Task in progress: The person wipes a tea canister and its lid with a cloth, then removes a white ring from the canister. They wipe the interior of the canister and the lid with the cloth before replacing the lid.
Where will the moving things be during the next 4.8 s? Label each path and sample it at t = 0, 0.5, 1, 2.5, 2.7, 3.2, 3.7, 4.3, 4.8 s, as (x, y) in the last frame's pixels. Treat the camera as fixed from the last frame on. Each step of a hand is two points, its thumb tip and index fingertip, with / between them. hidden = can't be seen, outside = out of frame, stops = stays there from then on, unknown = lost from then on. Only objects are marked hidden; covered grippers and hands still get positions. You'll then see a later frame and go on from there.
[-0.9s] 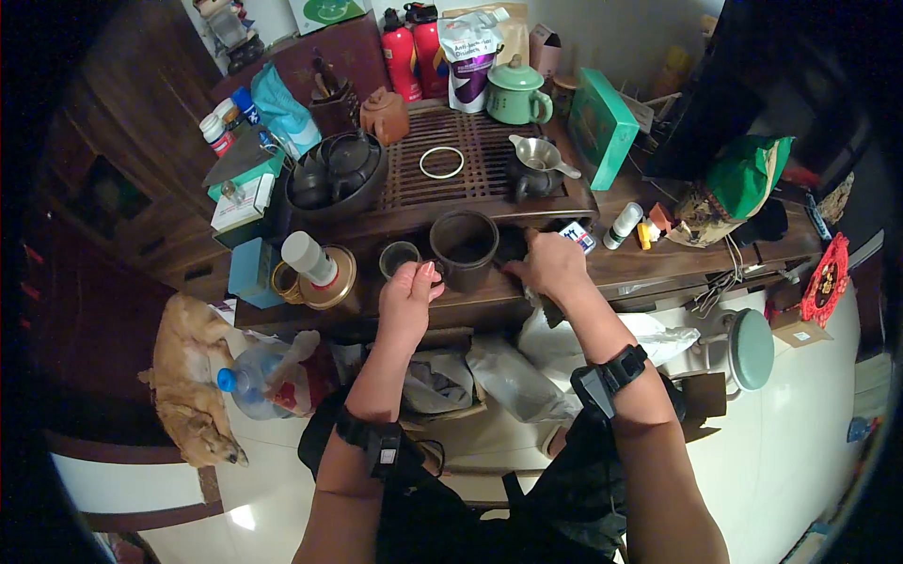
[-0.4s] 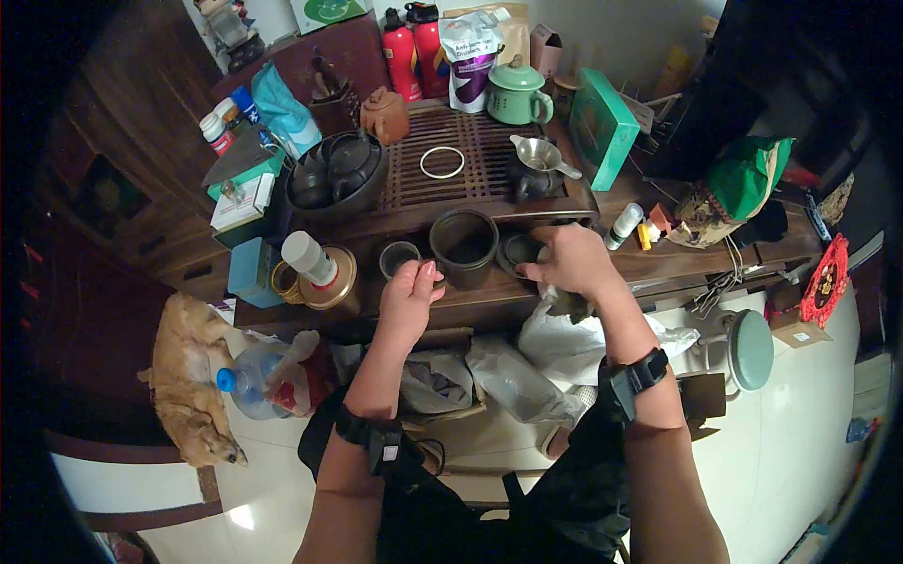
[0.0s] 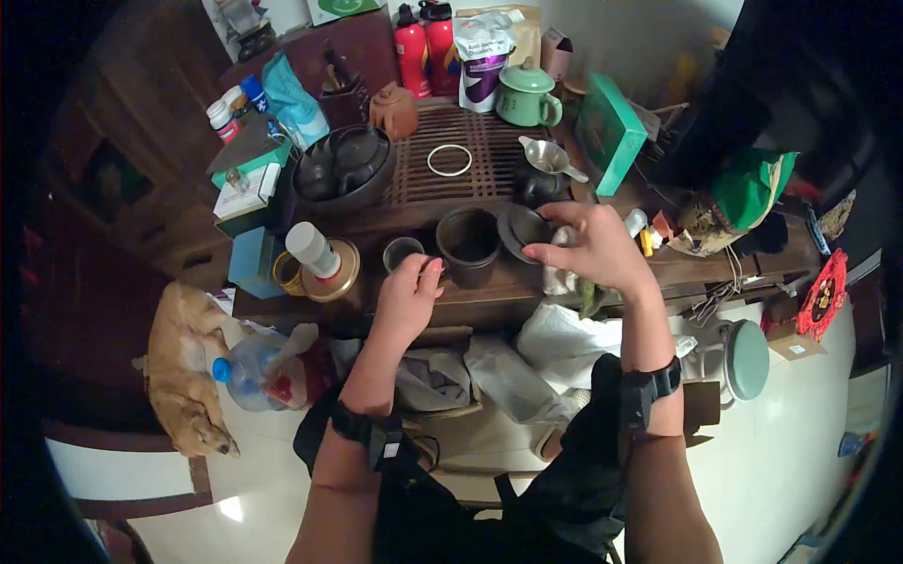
dark clay mug-shaped tea canister: (468, 245) (463, 251) (464, 248) (464, 247) (461, 246) (466, 242) (469, 241) (458, 227) (458, 227)
dark round canister lid: (526, 233) (479, 231) (477, 231) (480, 230) (487, 222) (506, 221) (524, 223) (537, 219) (421, 274)
white and green cloth: (569, 276) (525, 280) (522, 281) (521, 279) (521, 275) (537, 272) (554, 275) (564, 299) (506, 286)
left hand: (438, 263)/(435, 267) (459, 279)/(451, 274) (459, 279)/(453, 273) (459, 279)/(451, 273) (459, 278)/(452, 274) (459, 278)/(454, 275) (458, 277)/(451, 273) (453, 268)/(430, 241) (431, 252)/(442, 232)
right hand: (534, 253)/(546, 211) (483, 254)/(498, 216) (477, 252)/(504, 226) (475, 247)/(501, 215) (478, 237)/(509, 207) (498, 227)/(537, 212) (527, 217)/(542, 227) (564, 214)/(546, 197) (526, 208)/(493, 202)

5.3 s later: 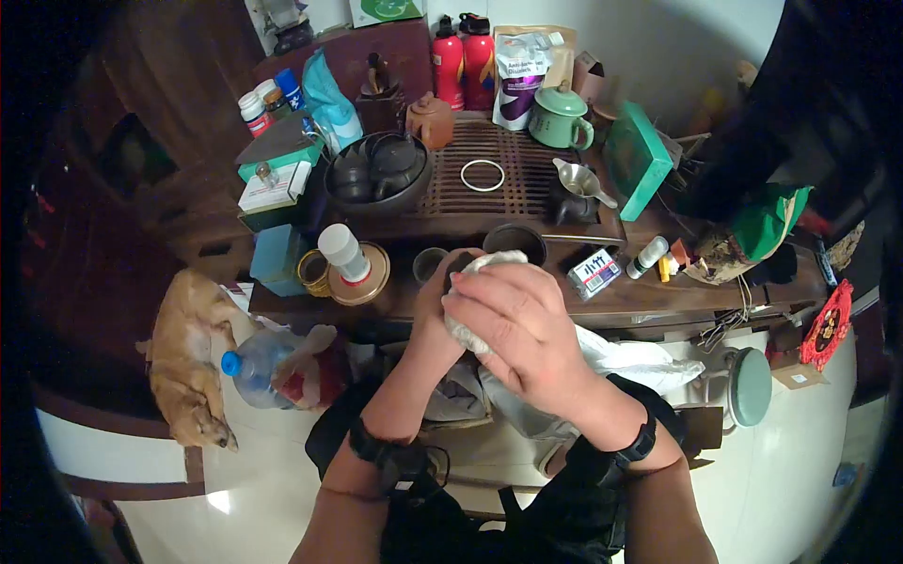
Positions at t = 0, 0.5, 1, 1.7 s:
dark round canister lid: (460, 272) (500, 301) (497, 328) (454, 267)
white and green cloth: (483, 296) (537, 277) (508, 296) (502, 344)
left hand: (491, 284)/(493, 266) (493, 280)/(495, 260) (461, 265)/(507, 273) (393, 258)/(442, 224)
right hand: (475, 338)/(461, 298) (522, 267)/(537, 232) (503, 307)/(497, 272) (485, 300)/(484, 292)

